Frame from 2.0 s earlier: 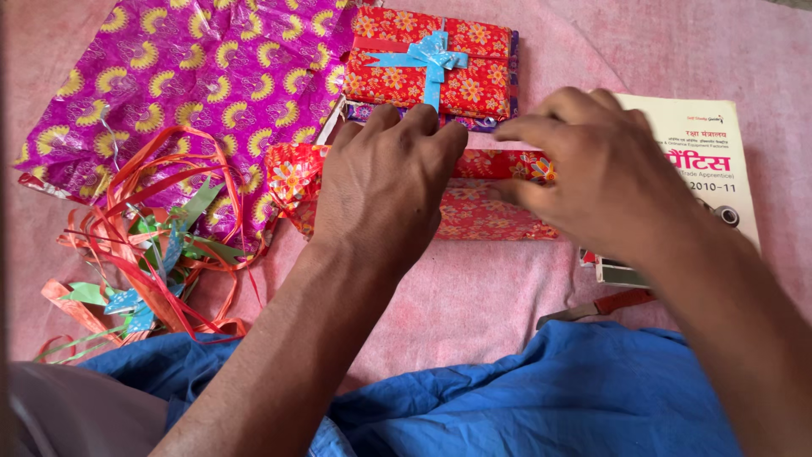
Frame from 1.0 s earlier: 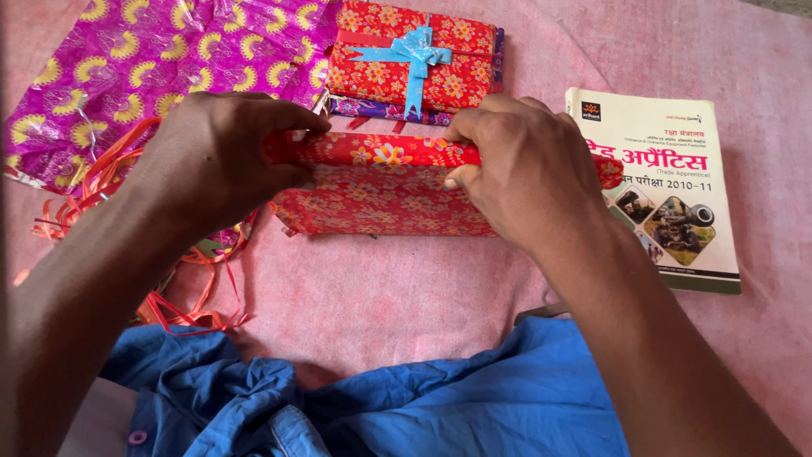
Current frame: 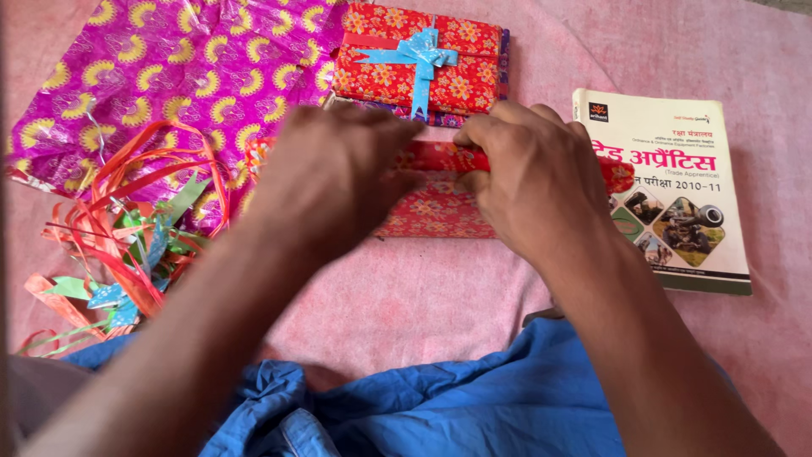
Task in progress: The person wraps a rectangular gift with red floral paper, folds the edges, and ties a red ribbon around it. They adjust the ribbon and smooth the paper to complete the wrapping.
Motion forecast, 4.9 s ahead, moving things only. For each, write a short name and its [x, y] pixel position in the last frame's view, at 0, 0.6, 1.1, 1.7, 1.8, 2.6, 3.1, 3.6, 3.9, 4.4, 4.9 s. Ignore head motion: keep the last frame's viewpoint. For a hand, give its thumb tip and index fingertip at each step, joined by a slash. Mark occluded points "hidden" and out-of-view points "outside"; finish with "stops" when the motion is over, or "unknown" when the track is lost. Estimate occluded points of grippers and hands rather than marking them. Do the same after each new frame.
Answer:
red floral paper package: [434, 188] [454, 195] [458, 140] [411, 221] [394, 220] [404, 122] [408, 191] [397, 204] [391, 203] [389, 206] [398, 209]
left hand: [424, 182]/[410, 148] [451, 186]/[448, 172] [406, 167]/[402, 111] [300, 188]/[314, 157] [305, 194]/[308, 156] [334, 162]/[307, 146] [365, 196]/[344, 182] [338, 202]/[326, 197] [335, 195]/[322, 204] [335, 194]/[320, 197] [343, 196]/[333, 203]
right hand: [471, 177]/[466, 139] [478, 190]/[475, 161] [471, 247]/[472, 238] [466, 233]/[491, 190] [467, 228]/[488, 182] [495, 117]/[497, 92] [468, 162]/[486, 150] [449, 187]/[466, 178] [444, 187]/[463, 169] [444, 197]/[464, 179] [379, 229]/[384, 189]

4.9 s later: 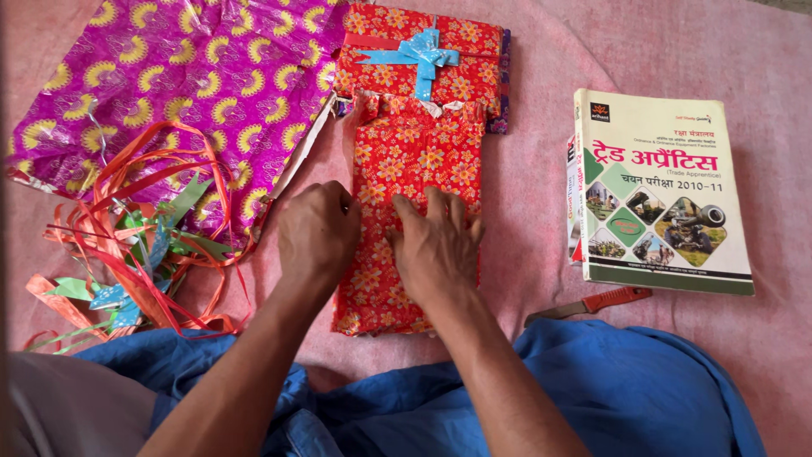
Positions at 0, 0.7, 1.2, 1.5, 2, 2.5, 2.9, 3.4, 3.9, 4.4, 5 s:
left hand: [355, 200]/[344, 207] [362, 221]/[356, 204] [356, 236]/[331, 179] [363, 241]/[315, 177] [365, 257]/[319, 173] [381, 254]/[327, 165] [388, 259]/[334, 159] [359, 236]/[303, 194] [361, 237]/[356, 249] [360, 236]/[353, 249] [364, 231]/[351, 238]
right hand: [392, 234]/[397, 193] [403, 240]/[407, 189] [397, 247]/[434, 147] [402, 242]/[418, 140] [408, 247]/[422, 138] [417, 251]/[426, 151] [424, 254]/[458, 162] [420, 251]/[421, 172] [432, 232]/[425, 176] [371, 267]/[391, 195] [370, 267]/[384, 205]

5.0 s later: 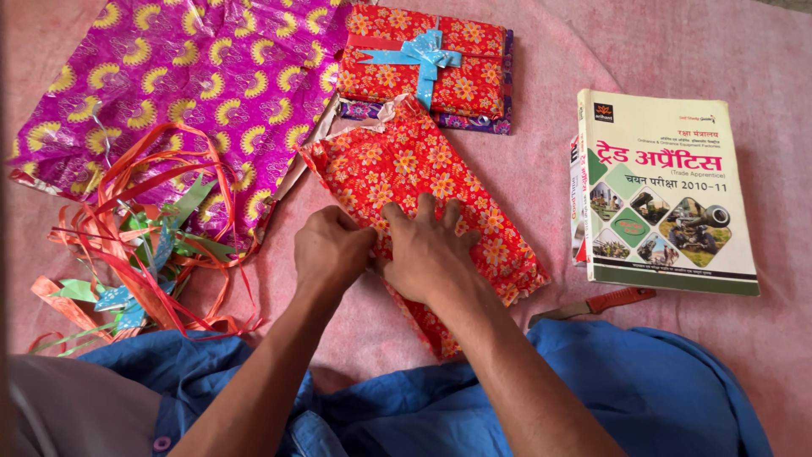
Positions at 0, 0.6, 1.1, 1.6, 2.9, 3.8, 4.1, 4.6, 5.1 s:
left hand: [369, 231]/[355, 238] [368, 227]/[358, 213] [323, 188]/[329, 177] [339, 176]/[329, 163] [397, 271]/[362, 200] [369, 244]/[370, 162] [359, 232]/[383, 162] [374, 246]/[386, 170] [380, 243]/[381, 172]
right hand: [375, 267]/[388, 206] [399, 256]/[405, 206] [393, 249]/[402, 202] [400, 250]/[402, 198] [466, 221]/[505, 188] [476, 216]/[481, 222] [465, 225]/[468, 233] [406, 238]/[402, 187] [383, 226]/[382, 186]

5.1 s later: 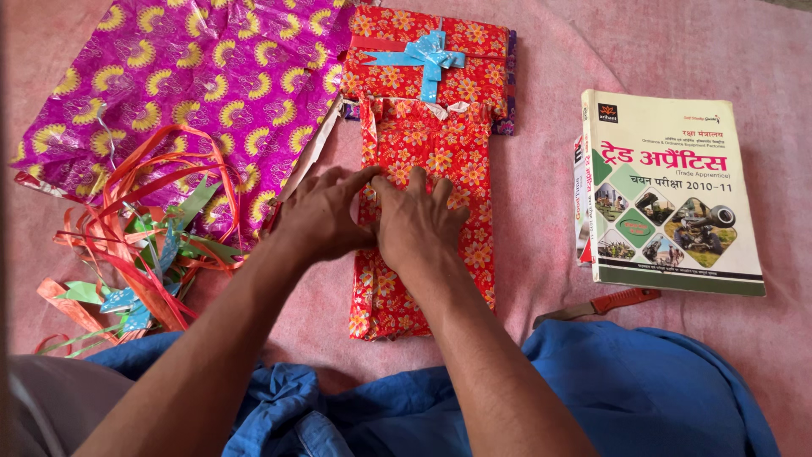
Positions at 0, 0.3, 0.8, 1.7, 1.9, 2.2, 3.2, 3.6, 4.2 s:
red ribbon: [137, 273] [137, 273] [137, 273] [137, 273] [137, 273] [137, 273] [137, 273] [229, 276] [257, 294]
green ribbon bow: [170, 227] [170, 227] [170, 227] [170, 227] [170, 227] [170, 227] [201, 228] [210, 229] [283, 226]
orange ribbon: [160, 182] [160, 182] [159, 179] [163, 182] [163, 182] [180, 173] [205, 178] stops
left hand: [379, 240]/[379, 169] [309, 204]/[297, 176] [254, 222]/[231, 194] [254, 233]/[236, 186] [252, 234]/[239, 193] [293, 225]/[290, 207] [245, 200]/[226, 157] [210, 186]/[204, 188] [251, 190]/[267, 199]

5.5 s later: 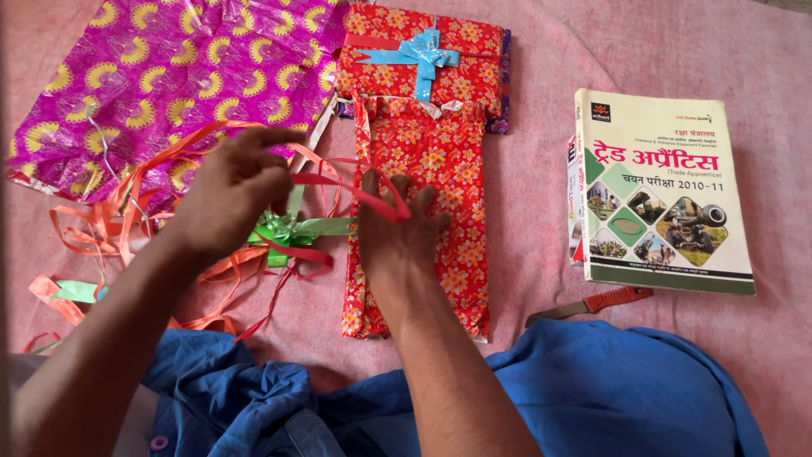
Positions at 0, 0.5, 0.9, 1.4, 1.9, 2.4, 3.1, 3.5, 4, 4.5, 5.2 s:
red ribbon: [336, 188] [359, 202] [328, 225] [361, 199] [364, 201] [373, 192] [475, 150] [469, 141] [412, 134] [498, 193] [449, 150]
green ribbon bow: [282, 234] [282, 234] [248, 200] [192, 145] [267, 240] [267, 240] [267, 240] [253, 234] [244, 210] [278, 219] [278, 219]
orange ribbon: [142, 197] [142, 197] [142, 197] [128, 187] [135, 210] stops
left hand: [281, 180]/[278, 210] [322, 210]/[315, 228] [308, 229]/[307, 233] [250, 204]/[245, 202] [346, 228]/[349, 221] [349, 252]/[363, 206] [343, 247]/[361, 203] [357, 253]/[362, 206] [342, 243]/[360, 207] [345, 237]/[362, 210] [345, 237]/[366, 202]
right hand: [372, 211]/[381, 183] [367, 210]/[372, 149] [375, 223]/[386, 185] [377, 217]/[390, 189] [392, 234]/[396, 188] [390, 232]/[396, 198] [579, 159]/[591, 166] [500, 169]/[515, 148] [452, 157]/[438, 98] [487, 145]/[470, 165] [464, 177]/[462, 145]

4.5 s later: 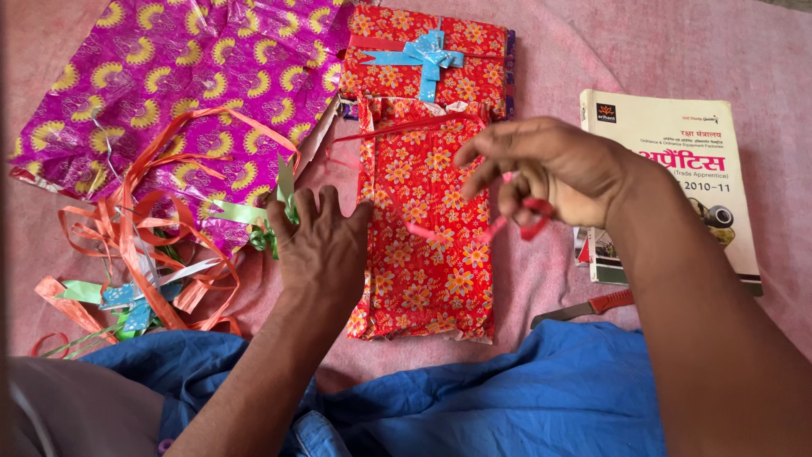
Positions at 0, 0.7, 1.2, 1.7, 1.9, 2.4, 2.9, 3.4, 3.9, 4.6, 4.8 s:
red ribbon: [501, 190] [449, 148] [441, 145] [410, 212] [405, 203] [403, 180] [399, 174] [399, 174] [398, 174] [402, 179] [401, 182]
left hand: [347, 235]/[363, 209] [347, 235]/[367, 200] [350, 237]/[369, 202] [350, 238]/[367, 203] [348, 238]/[366, 200] [350, 240]/[369, 200] [344, 236]/[366, 199] [353, 242]/[351, 183] [357, 251]/[351, 183] [347, 231]/[362, 183] [350, 228]/[365, 185]
right hand: [489, 143]/[472, 163] [466, 176]/[464, 144] [465, 180]/[454, 159] [346, 124]/[338, 100] [389, 179]/[400, 176] [380, 179]/[386, 186] [375, 172]/[383, 167] [375, 170]/[376, 166] [373, 174]/[374, 168] [379, 184]/[377, 181] [383, 183]/[383, 181]

